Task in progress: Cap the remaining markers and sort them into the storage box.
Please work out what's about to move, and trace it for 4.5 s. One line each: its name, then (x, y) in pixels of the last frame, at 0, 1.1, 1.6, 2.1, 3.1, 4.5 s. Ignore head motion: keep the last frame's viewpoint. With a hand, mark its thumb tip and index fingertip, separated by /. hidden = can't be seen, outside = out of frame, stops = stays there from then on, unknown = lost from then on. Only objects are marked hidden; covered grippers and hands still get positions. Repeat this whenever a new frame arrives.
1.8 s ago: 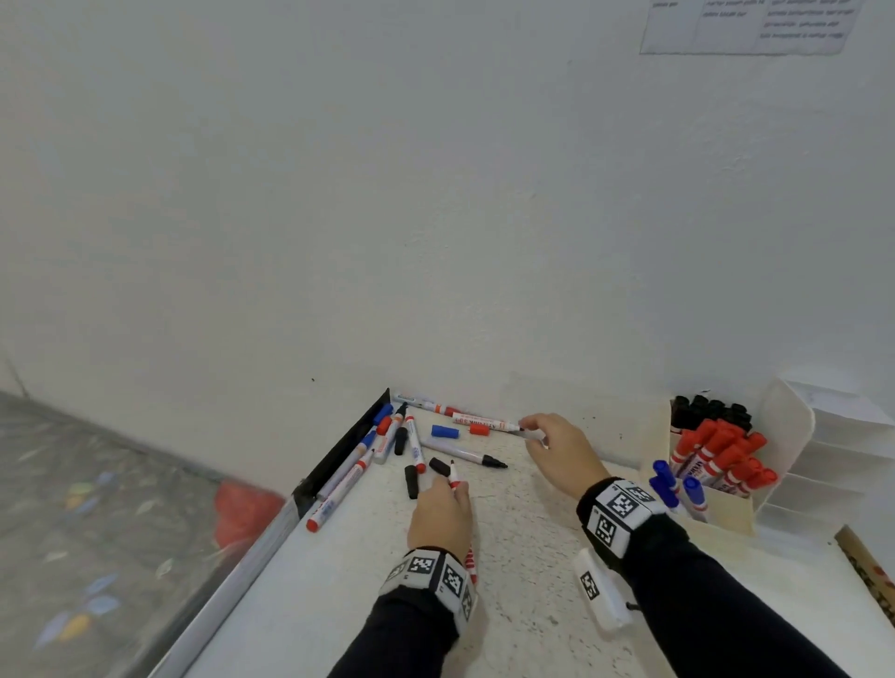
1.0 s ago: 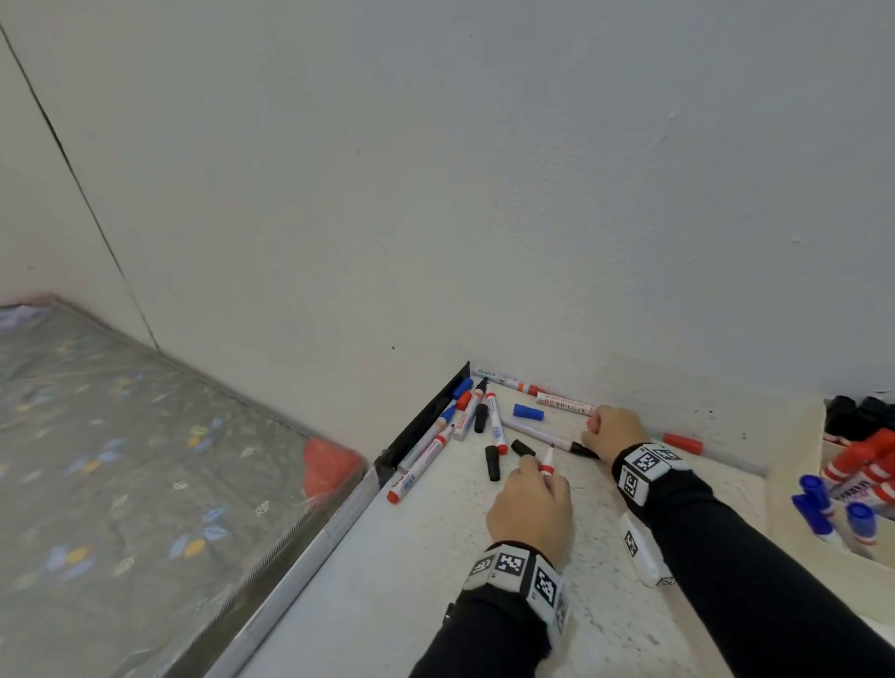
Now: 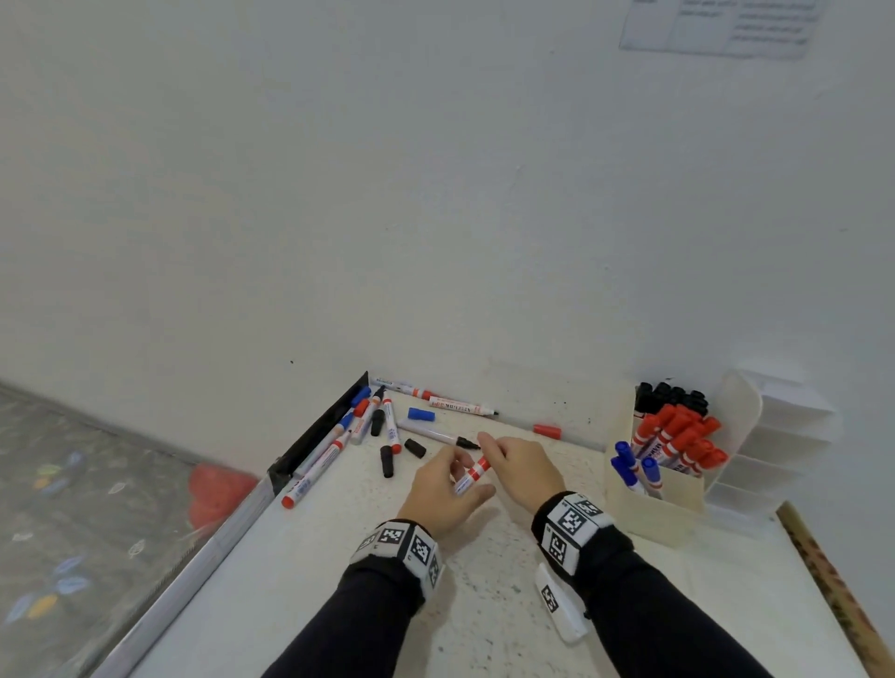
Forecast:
white marker with red tip: (471, 477) (517, 445) (660, 432) (656, 430) hidden hidden
red marker cap: (485, 463) (556, 415) (687, 408) (678, 399) hidden hidden
white marker with black tip: (439, 436) (439, 436) (439, 436) (439, 436) (439, 435) (507, 483)
black marker cap: (387, 461) (385, 454) (411, 469) (433, 458) (429, 455) (471, 481)
left hand: (493, 485)/(476, 466) (418, 472)/(395, 447) (416, 481)/(404, 467) (433, 466)/(430, 436) (431, 463)/(430, 439) (458, 460)/(472, 466)
right hand: (478, 432)/(488, 471) (549, 405)/(542, 411) (696, 390)/(682, 383) (666, 391)/(674, 389) (467, 440)/(476, 415) (479, 488)/(481, 469)

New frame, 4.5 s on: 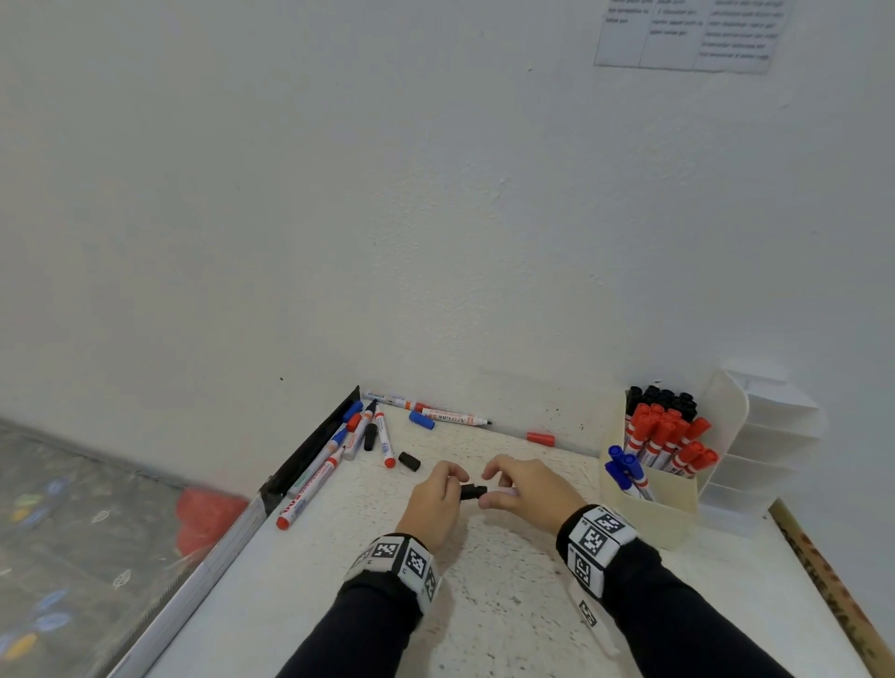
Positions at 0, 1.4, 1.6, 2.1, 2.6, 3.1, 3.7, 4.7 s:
white marker with black tip: (503, 492) (493, 509) (496, 511) (465, 523) (510, 468) (782, 392) (764, 421) hidden
black marker cap: (467, 492) (460, 505) (465, 507) (434, 516) (489, 443) (808, 370) (768, 418) (756, 414)
white marker with red tip: (310, 489) (310, 489) (310, 489) (310, 489) (321, 482) (394, 461) (402, 468) (322, 485)
left hand: (453, 471)/(468, 477) (453, 485)/(448, 455) (461, 475)/(462, 497) (410, 470)/(406, 470) (329, 507)/(326, 478) (394, 494)/(380, 463) (397, 479)/(392, 465) (337, 468)/(331, 458)
right hand: (475, 499)/(476, 480) (475, 489)/(500, 528) (479, 489)/(500, 520) (453, 502)/(479, 541) (501, 467)/(500, 472) (791, 367)/(784, 371) (789, 426)/(780, 405) (419, 476)/(406, 452)

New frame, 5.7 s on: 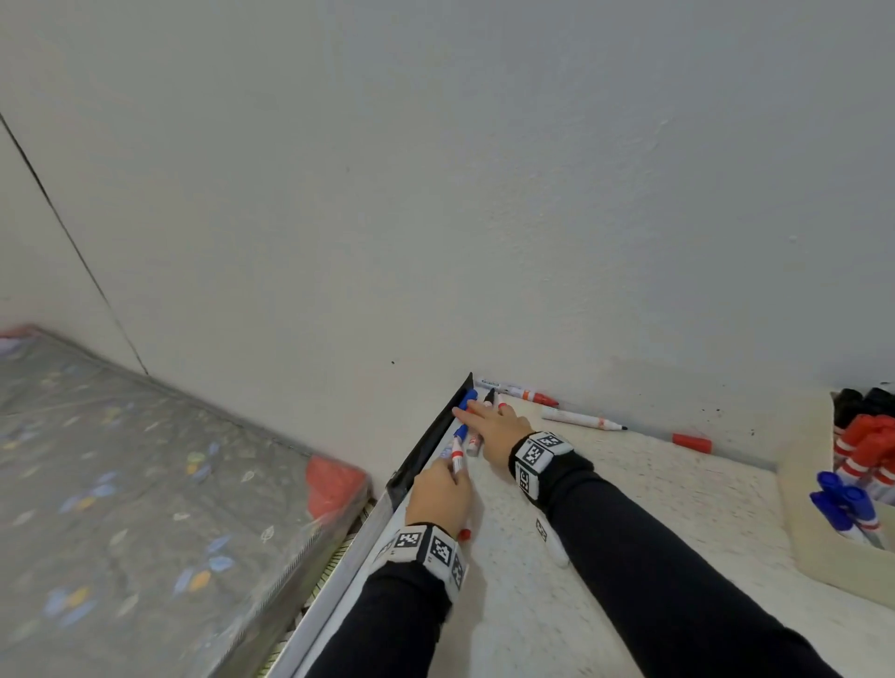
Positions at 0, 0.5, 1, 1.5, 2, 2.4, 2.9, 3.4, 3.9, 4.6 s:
white marker with red tip: (460, 486) (461, 486) (464, 485) (464, 483) (469, 468) (583, 495) (639, 524) (658, 529) (676, 542) (883, 493)
red marker cap: hidden hidden hidden hidden (610, 407) (702, 534) (711, 503) (699, 507) (701, 522) outside
white marker with dark tip: (583, 421) (583, 421) (604, 450) (617, 481) (638, 526) (638, 526) (638, 526) (638, 526) (638, 526) (637, 538)
white marker with red end: hidden hidden hidden (529, 457) (545, 448) stops
white marker with black tip: (480, 424) (498, 425) (510, 440) (505, 433) (519, 436) stops
left hand: (459, 457)/(455, 463) (463, 462)/(460, 460) (468, 460)/(464, 452) (468, 465)/(463, 452) (477, 464)/(468, 449) (592, 492)/(582, 480) (641, 522)/(639, 507) (672, 538)/(663, 513) (664, 516)/(682, 564) (603, 519)/(603, 499)
right hand: (487, 443)/(456, 407) (494, 455)/(474, 408) (508, 445)/(490, 399) (519, 423)/(514, 403) (607, 403)/(606, 394) (702, 514)/(685, 510) (712, 510)/(712, 505) (694, 508)/(685, 502) (688, 489)/(708, 526) outside

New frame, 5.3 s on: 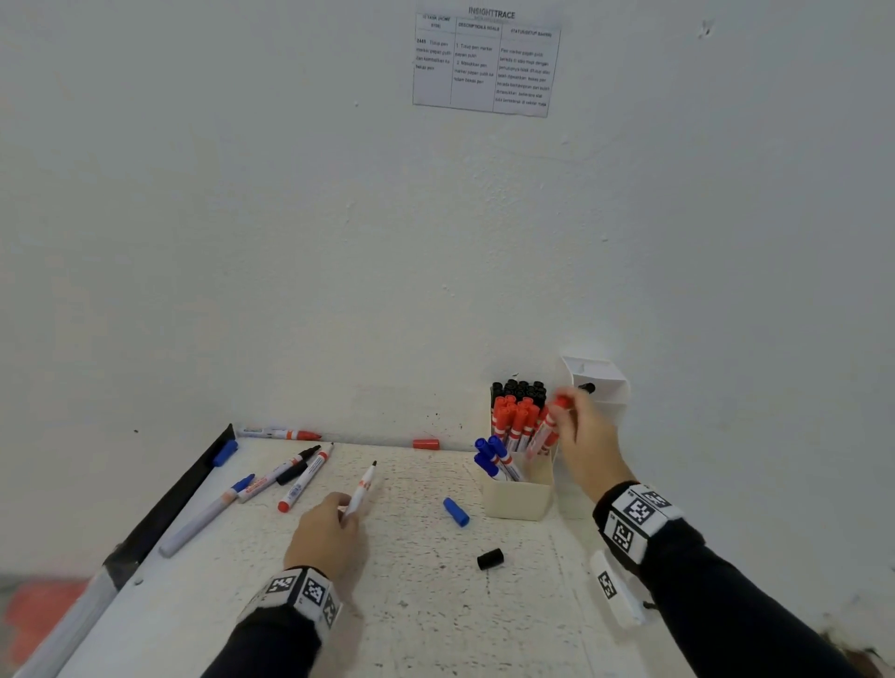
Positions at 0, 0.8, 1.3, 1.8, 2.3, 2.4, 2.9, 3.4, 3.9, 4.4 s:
white marker with red tip: (541, 433) (552, 399) (533, 436) (537, 425) stops
red marker cap: (562, 403) (573, 363) (538, 408) (547, 411) stops
white marker with dark tip: (358, 495) (345, 493) (346, 493) (345, 493) (346, 490) (346, 489) (370, 506) (376, 509) (379, 513) (383, 512)
blue marker cap: (456, 512) (456, 512) (456, 512) (456, 512) (456, 512) (456, 512) (434, 478) (414, 487) stops
black marker cap: (489, 559) (489, 559) (489, 559) (489, 559) (429, 495) (418, 499) stops
left hand: (354, 509)/(351, 496) (353, 509)/(344, 495) (353, 510)/(345, 495) (354, 509)/(345, 494) (354, 506)/(348, 491) (355, 506)/(350, 490) (359, 512)/(370, 501) (377, 509)/(391, 503) (391, 506)/(393, 539) (395, 506)/(399, 535)
right hand: (555, 405)/(549, 396) (573, 361)/(564, 350) (532, 407)/(533, 402) (466, 513)/(463, 510) (429, 497)/(413, 482) (441, 500)/(426, 467) (436, 491)/(430, 472) (414, 484)/(416, 494) (406, 481)/(415, 498) (410, 486)/(416, 500)

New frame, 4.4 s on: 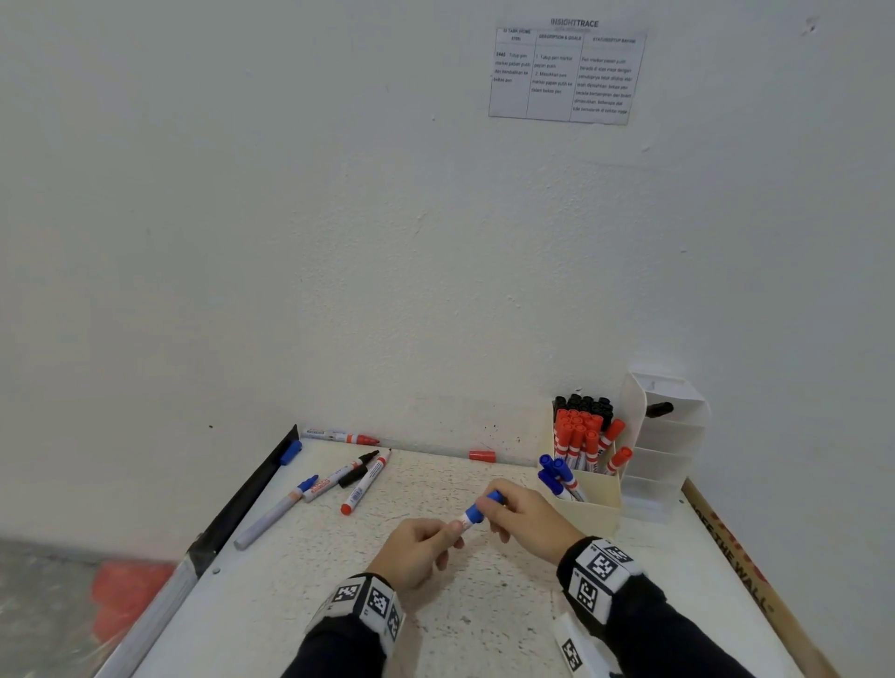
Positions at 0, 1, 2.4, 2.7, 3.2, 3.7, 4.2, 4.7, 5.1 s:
white marker with dark tip: (459, 524) (674, 443) hidden hidden hidden hidden hidden hidden hidden
blue marker cap: (484, 506) (704, 443) (646, 441) stops
white marker with red end: (365, 482) (379, 505) (350, 500) (360, 492) (388, 510) (393, 511) (398, 512) (482, 474) (583, 440)
black marker cap: (479, 512) (479, 512) hidden (466, 487) (432, 481) (421, 497) (416, 499) (512, 430) (622, 399)
white marker with black tip: (340, 477) (340, 477) (340, 477) (340, 477) (340, 477) (340, 477) (370, 490) (389, 504) (401, 514)
black marker cap: (352, 477) (352, 477) (352, 477) (352, 477) (352, 477) (352, 477) (350, 489) (348, 500) (347, 508)
left hand: (461, 518)/(464, 548) (385, 519)/(370, 522) (347, 511)/(348, 500) (355, 508)/(357, 493) (369, 520)/(384, 503) (379, 515)/(392, 510) (398, 509)/(401, 532) (384, 514)/(386, 493) (377, 509)/(372, 505)
right hand: (476, 499)/(481, 513) (688, 442)/(699, 430) (470, 509)/(465, 509) (460, 488)/(451, 487) (435, 490)/(423, 479) (422, 489)/(416, 495) (408, 483)/(420, 504) (497, 428)/(500, 439) (607, 400)/(606, 393)

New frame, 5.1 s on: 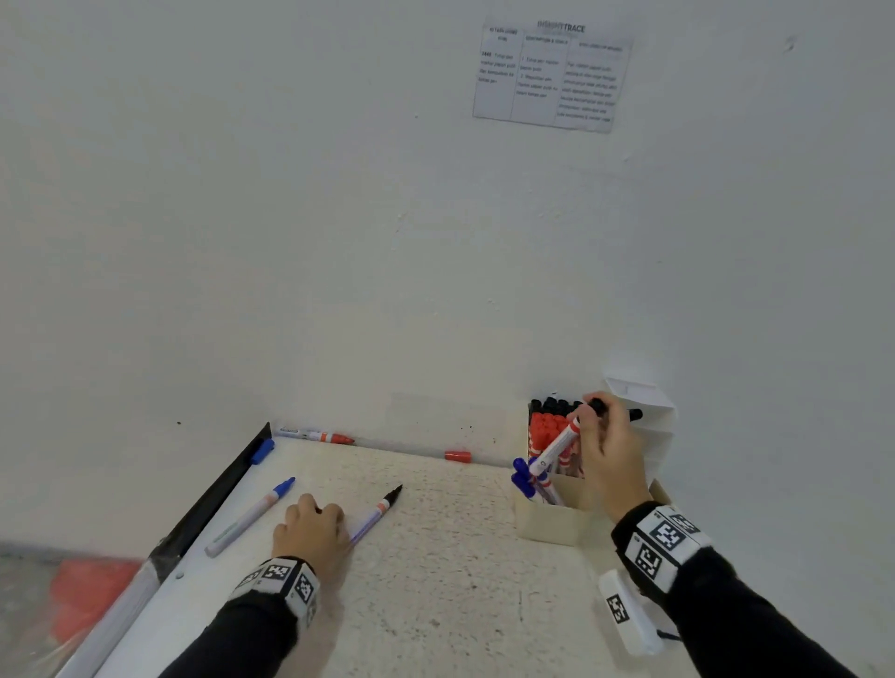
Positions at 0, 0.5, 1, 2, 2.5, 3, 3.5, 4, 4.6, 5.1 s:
white marker with red end: (557, 447) (604, 422) (552, 376) (539, 393) (538, 402) hidden hidden hidden hidden hidden
black marker cap: (596, 408) (648, 406) (578, 355) (543, 376) (542, 387) (535, 400) (533, 406) (533, 407) (536, 407) hidden
white marker with black tip: (372, 517) (372, 517) (372, 517) (372, 517) (372, 517) (372, 517) (372, 517) (372, 517) (363, 504) (298, 477)
white marker with blue tip: (250, 517) (250, 517) (250, 517) (250, 517) (250, 517) (276, 532) (287, 538) (278, 532) stops
left hand: (351, 511)/(346, 507) (370, 533)/(363, 515) (365, 517)/(360, 507) (363, 515)/(357, 507) (361, 516)/(357, 507) (358, 514)/(353, 511) (357, 519)/(352, 511) (358, 515)/(353, 509) (343, 504)/(343, 503) (288, 494)/(288, 507)
right hand: (581, 408)/(581, 401) (637, 407)/(632, 399) (576, 356)/(568, 354) (535, 383)/(547, 370) (533, 386)/(541, 384) (535, 391)/(539, 397) (537, 391)/(538, 399) (538, 395)/(537, 403) (538, 403)/(540, 399) (488, 382)/(490, 372)

